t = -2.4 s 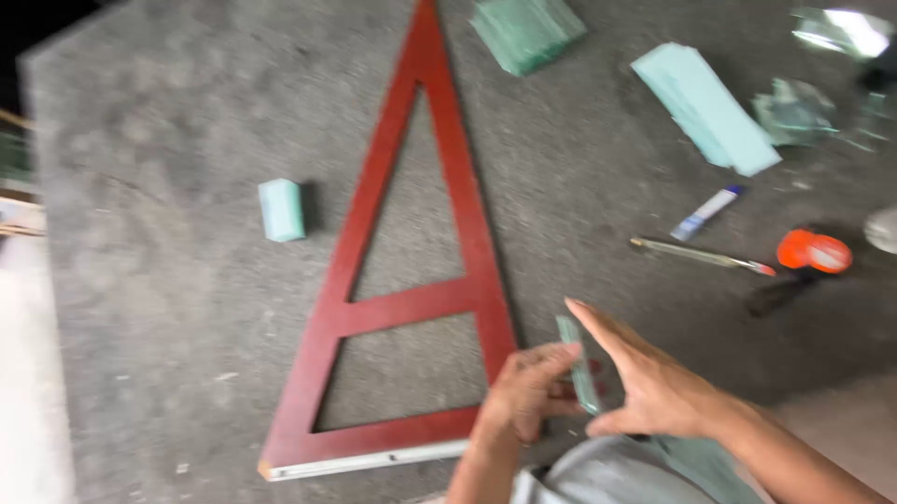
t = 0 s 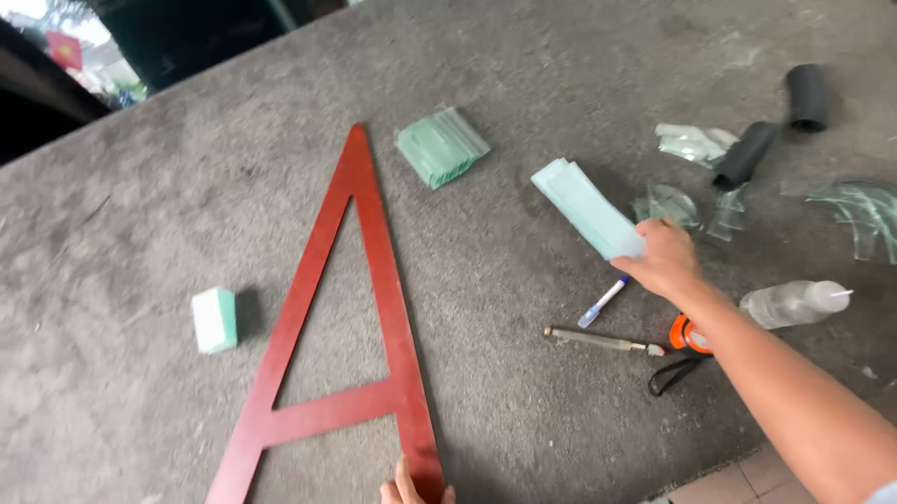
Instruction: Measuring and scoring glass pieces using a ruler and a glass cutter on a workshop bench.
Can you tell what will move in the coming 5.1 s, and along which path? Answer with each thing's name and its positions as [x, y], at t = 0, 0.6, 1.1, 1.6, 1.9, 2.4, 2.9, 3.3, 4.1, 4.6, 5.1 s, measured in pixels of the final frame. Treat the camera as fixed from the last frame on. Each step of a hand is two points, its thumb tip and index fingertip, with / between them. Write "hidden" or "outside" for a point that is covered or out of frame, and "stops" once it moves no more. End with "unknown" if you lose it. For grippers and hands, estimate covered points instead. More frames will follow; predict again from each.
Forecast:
pale blue glass strip: [594, 214] [545, 387] [540, 396] [531, 390] stops
white marker with blue tip: [603, 301] [624, 285] [709, 308] [724, 383] [627, 457] [639, 415] [623, 371] [617, 375] [610, 421] [594, 416] [591, 413]
orange and black tape measure: [690, 335] [690, 335] [697, 332] [668, 371] [568, 465] [435, 469] [440, 441] [452, 436] stops
left hand: [449, 494]/[407, 458] [506, 444]/[463, 408] [502, 431]/[490, 396] [578, 450]/[557, 406] [575, 484]/[569, 441] [462, 462]/[430, 467] [456, 443]/[439, 439] [470, 442]/[445, 434] [473, 436]/[452, 431] stops
right hand: [620, 264]/[640, 234] [631, 294]/[630, 288] [696, 307]/[697, 311] [665, 400]/[710, 379] [594, 479]/[615, 466] [598, 419]/[621, 413] [589, 375]/[611, 368] [578, 385]/[602, 376] [573, 420]/[574, 419] [563, 416]/[556, 410] [563, 415]/[556, 407]

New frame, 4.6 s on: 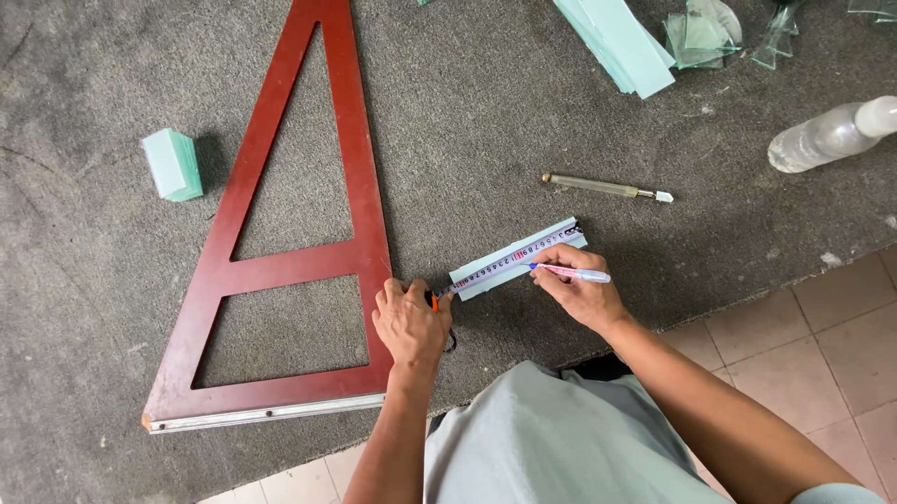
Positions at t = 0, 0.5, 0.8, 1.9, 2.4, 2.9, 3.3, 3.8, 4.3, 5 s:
red triangular set square: [292, 267] [292, 267] [292, 267] [292, 267] [292, 267] [292, 267] [290, 261] [347, 223] [348, 207] [335, 208]
white marker with blue tip: [570, 272] [569, 269] [576, 265] [557, 209] [595, 292] [724, 131] [663, 136] stops
orange and black tape measure: [432, 300] [431, 299] [431, 299] [430, 293] [564, 275] [731, 138] [725, 156] stops
pen-style glass cutter: [607, 188] [607, 188] [607, 188] [607, 188] [607, 188] [607, 188] [581, 178] [553, 199] [523, 266] [504, 277]
left hand: [449, 296]/[425, 294] [449, 296]/[424, 294] [448, 297]/[426, 294] [444, 296]/[427, 291] [530, 244]/[556, 278] [394, 422]/[357, 333] [347, 404]/[308, 361] [428, 353]/[397, 314] [423, 339]/[394, 300] [466, 325]/[421, 278]
right hand: [538, 274]/[531, 267] [538, 273]/[532, 265] [540, 267]/[535, 260] [526, 224]/[524, 224] [554, 300]/[558, 258] [699, 166]/[725, 110] [610, 194]/[593, 166] [549, 225]/[561, 230] [514, 294]/[508, 298] [488, 297]/[496, 311]

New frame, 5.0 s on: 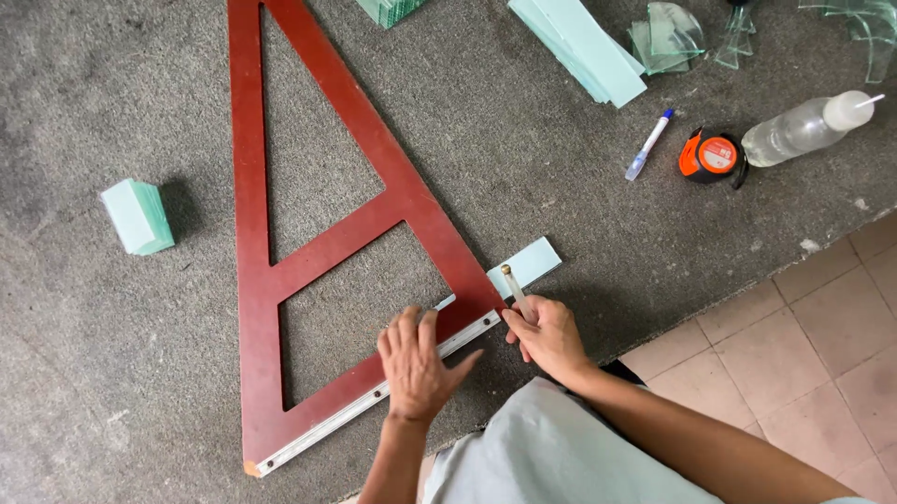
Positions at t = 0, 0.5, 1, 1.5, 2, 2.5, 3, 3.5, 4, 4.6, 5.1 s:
red triangular set square: [336, 245] [343, 243] [338, 242] [338, 241] [341, 241] [346, 235] [346, 248] [296, 290] [287, 297] stops
pale blue glass strip: [502, 280] [502, 280] [502, 280] [502, 280] [502, 280] [502, 280] [502, 280] [503, 286] [548, 361] [585, 408] [585, 396]
pen-style glass cutter: [520, 297] [529, 291] [528, 291] [606, 274] [564, 302] [554, 305] [635, 258] [600, 168] stops
left hand: [483, 351]/[431, 308] [488, 337]/[448, 302] [483, 334]/[449, 302] [482, 338]/[449, 297] [482, 338]/[448, 298] [483, 339]/[449, 296] [490, 349]/[451, 305] [432, 405]/[388, 377] [503, 325]/[476, 298] [634, 335]/[634, 279] [565, 396]/[561, 381]
right hand: [504, 319]/[515, 332] [511, 316]/[511, 316] [506, 316]/[508, 319] [560, 279]/[544, 280] [512, 303]/[512, 301] [495, 305]/[501, 318] [585, 274]/[588, 282] [547, 276]/[518, 251] [582, 378]/[584, 375] [633, 413]/[619, 445] [622, 403]/[647, 417]

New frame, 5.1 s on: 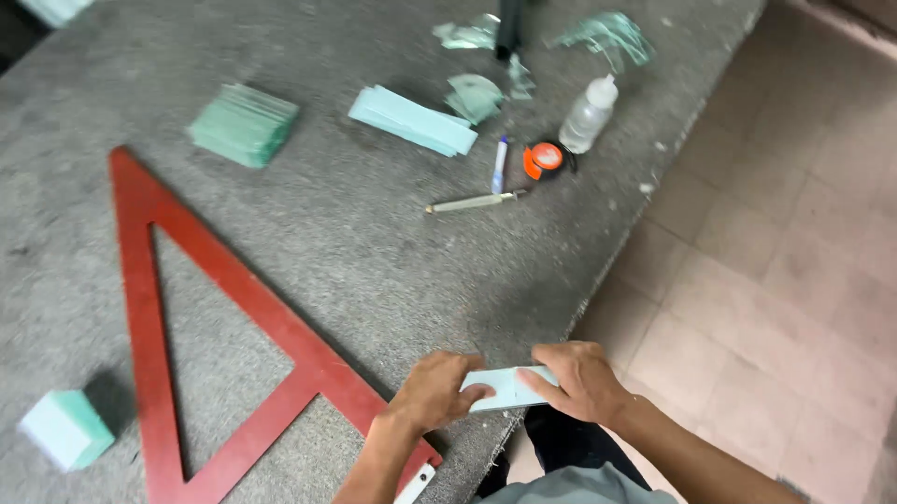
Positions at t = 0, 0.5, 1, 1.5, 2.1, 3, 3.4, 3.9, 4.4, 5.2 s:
pale blue glass strip: [507, 388] [419, 312] [408, 299] [419, 292] [405, 304] stops
white marker with blue tip: [500, 165] [478, 169] [485, 139] [504, 130] [478, 316] [460, 245] [453, 247] [465, 300] [458, 304] [485, 308]
orange and black tape measure: [545, 160] [512, 158] [508, 153] [504, 148] [470, 346] [373, 379] [371, 377] [371, 373] [374, 372] [399, 378]
left hand: [485, 395]/[480, 385] [394, 343]/[392, 339] [417, 331]/[391, 318] [413, 336]/[387, 314] [459, 350]/[453, 325] [384, 366]/[366, 380] [388, 364]/[366, 376] [388, 363]/[369, 375] [392, 363]/[371, 374] [414, 365]/[403, 384]
right hand: [520, 374]/[548, 376] [491, 177]/[474, 167] [480, 141]/[471, 134] [504, 155]/[492, 124] [473, 349]/[460, 326] [441, 271]/[443, 252] [439, 275]/[440, 256] [446, 316]/[442, 309] [438, 316]/[433, 311] [462, 321]/[448, 308]

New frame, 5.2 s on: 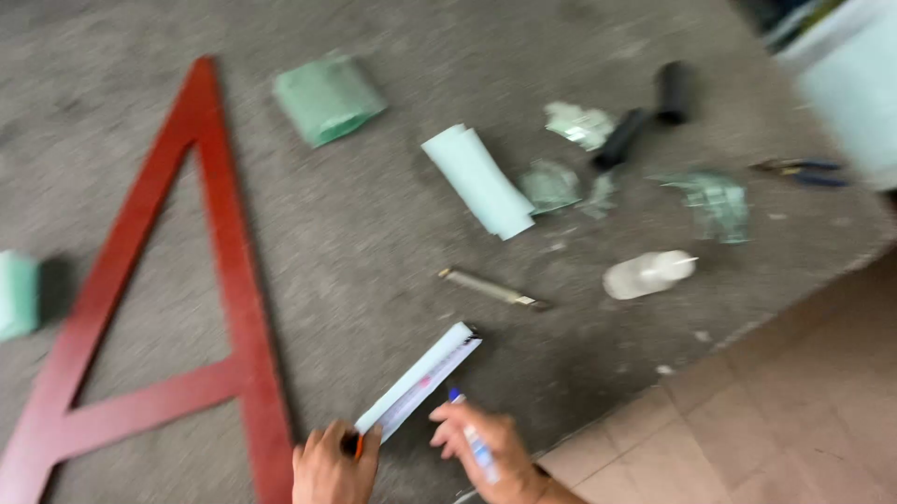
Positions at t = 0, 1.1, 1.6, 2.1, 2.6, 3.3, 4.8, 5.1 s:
red triangular set square: [151, 403] [151, 403] [144, 444] [237, 381] [236, 372] [231, 371] [201, 391] [196, 389]
pale blue glass strip: [418, 381] [395, 382] [401, 387] stops
white marker with blue tip: [474, 437] [559, 273] [520, 265] stops
orange and black tape measure: [353, 445] hidden [574, 291] stops
pen-style glass cutter: [492, 290] [492, 290] [474, 322] [436, 339] [419, 405] [418, 406] [389, 415] [435, 423]
left hand: [374, 432]/[354, 446] [341, 446]/[325, 406] outside outside/[311, 471] outside/[309, 456] [396, 477]/[341, 423] [379, 457]/[342, 428] [371, 456]/[347, 416]
right hand: [445, 437]/[438, 416] [546, 318]/[553, 244] [491, 320]/[487, 314] [441, 361]/[452, 352] [409, 440]/[410, 446] [406, 439]/[410, 446] [387, 429]/[406, 456] [427, 410]/[419, 423]

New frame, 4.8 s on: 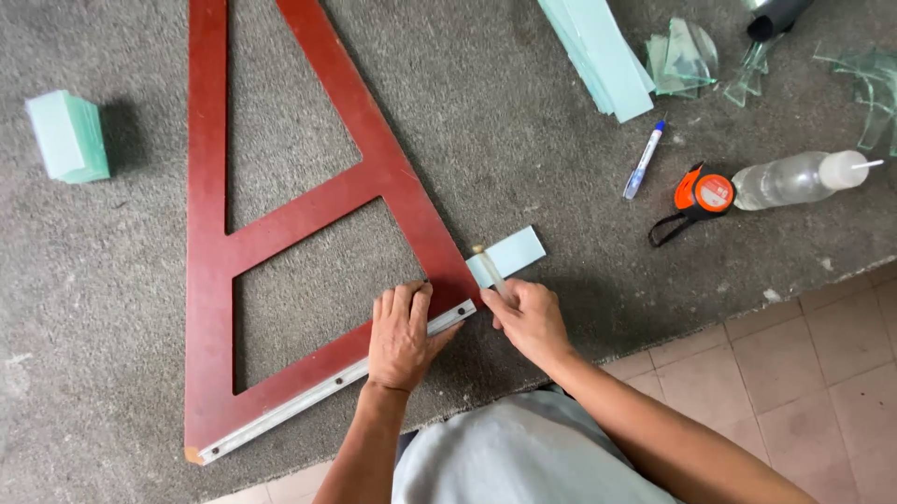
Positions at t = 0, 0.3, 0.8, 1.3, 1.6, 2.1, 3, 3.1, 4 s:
red triangular set square: [301, 218] [293, 217] [290, 207] [289, 207] [286, 211] [254, 231] [243, 236] stops
pale blue glass strip: [482, 269] [482, 269] [482, 269] [482, 269] [482, 269] [475, 259] [497, 302] [497, 308] [472, 241]
pen-style glass cutter: [498, 280] [567, 292] [503, 310] [480, 320] [535, 325] [582, 176] stops
left hand: [463, 323]/[430, 289] [456, 320]/[439, 277] [451, 324]/[438, 280] [449, 324]/[439, 278] [451, 324]/[438, 275] [369, 391]/[333, 340] [497, 333]/[468, 303] [479, 329]/[468, 307] [477, 298]/[454, 253]
right hand: [481, 297]/[496, 325] [541, 282]/[524, 295] [483, 292]/[483, 292] [467, 292]/[473, 305] [505, 302]/[514, 311] [534, 242]/[507, 213] [524, 303]/[513, 278] [524, 304]/[524, 285] [544, 259]/[529, 210]

